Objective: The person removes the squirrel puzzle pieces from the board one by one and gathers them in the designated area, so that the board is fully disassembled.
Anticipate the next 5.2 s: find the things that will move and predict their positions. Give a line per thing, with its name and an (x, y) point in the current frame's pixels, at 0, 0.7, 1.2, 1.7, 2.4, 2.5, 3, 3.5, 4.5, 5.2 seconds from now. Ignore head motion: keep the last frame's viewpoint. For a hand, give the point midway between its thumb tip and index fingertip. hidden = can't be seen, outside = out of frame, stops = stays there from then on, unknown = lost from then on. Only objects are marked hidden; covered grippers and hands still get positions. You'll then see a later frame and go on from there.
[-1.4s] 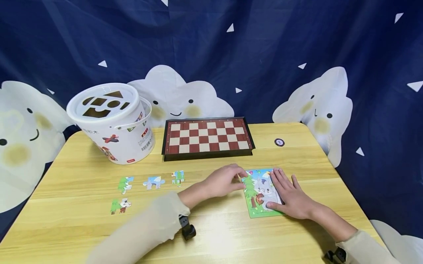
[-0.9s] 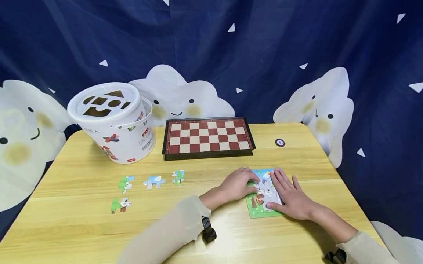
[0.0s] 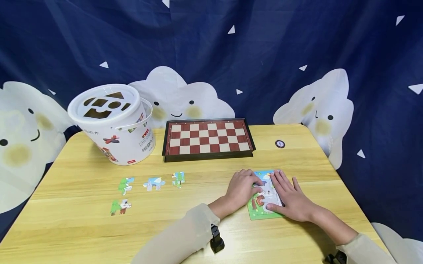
puzzle piece with grey squirrel face: (267, 192) (267, 191) (267, 190) (255, 187) (211, 185) (205, 186) (168, 190) (148, 198) (151, 204) (151, 204)
left hand: (262, 188) (263, 188) (262, 185) (249, 184) (205, 181) (198, 183) (161, 187) (141, 194) (144, 198) (178, 184)

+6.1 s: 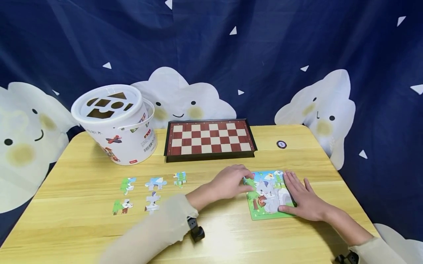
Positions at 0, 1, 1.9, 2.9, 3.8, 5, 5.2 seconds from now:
puzzle piece with grey tail top and greenery: (283, 191) (283, 191) (282, 192) (281, 192) (256, 186) (184, 193) (180, 196)
left hand: (254, 185) (271, 194) (275, 192) (274, 192) (248, 185) (175, 194) (171, 197)

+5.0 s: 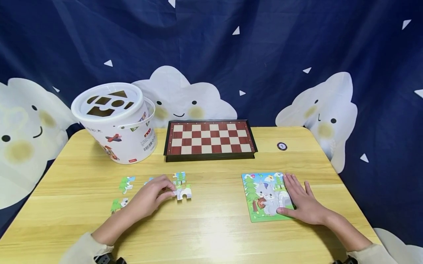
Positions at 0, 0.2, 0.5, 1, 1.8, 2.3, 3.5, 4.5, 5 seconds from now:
left hand: (174, 194) (170, 198) (169, 201) (174, 196) (243, 197) (255, 205) (255, 200) (258, 198) (251, 194)

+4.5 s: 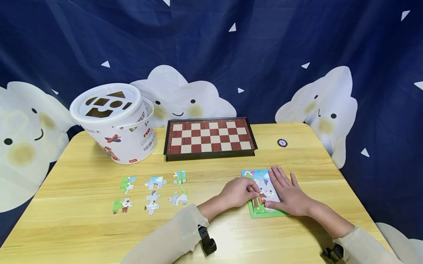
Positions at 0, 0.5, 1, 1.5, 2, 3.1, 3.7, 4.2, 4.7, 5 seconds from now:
green corner puzzle piece with brown trunk: (259, 204) (254, 201) (207, 201) (153, 210) (114, 228) (107, 232) stops
left hand: (258, 195) (251, 192) (208, 192) (152, 199) (115, 217) (110, 214) (171, 189) (222, 186) (259, 198) (266, 201)

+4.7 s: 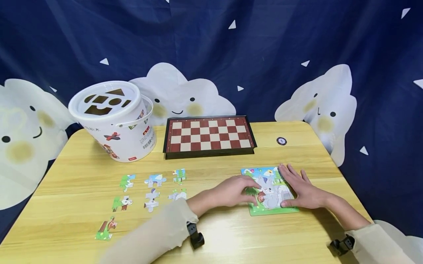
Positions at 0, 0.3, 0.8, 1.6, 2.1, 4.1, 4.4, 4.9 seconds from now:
puzzle piece with grey squirrel body: (271, 202) (271, 202) (272, 201) (270, 201) (271, 201) (186, 192) (168, 194) (147, 212)
left hand: (258, 196) (266, 199) (272, 203) (271, 202) (272, 199) (182, 189) (160, 190) (142, 207)

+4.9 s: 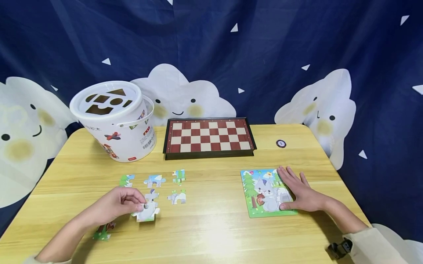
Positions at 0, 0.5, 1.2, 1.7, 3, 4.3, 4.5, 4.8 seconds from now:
puzzle piece with grey squirrel body: (146, 212) (147, 225) stops
left hand: (141, 208) (144, 220) (150, 216) (205, 197) (278, 201) (279, 198) stops

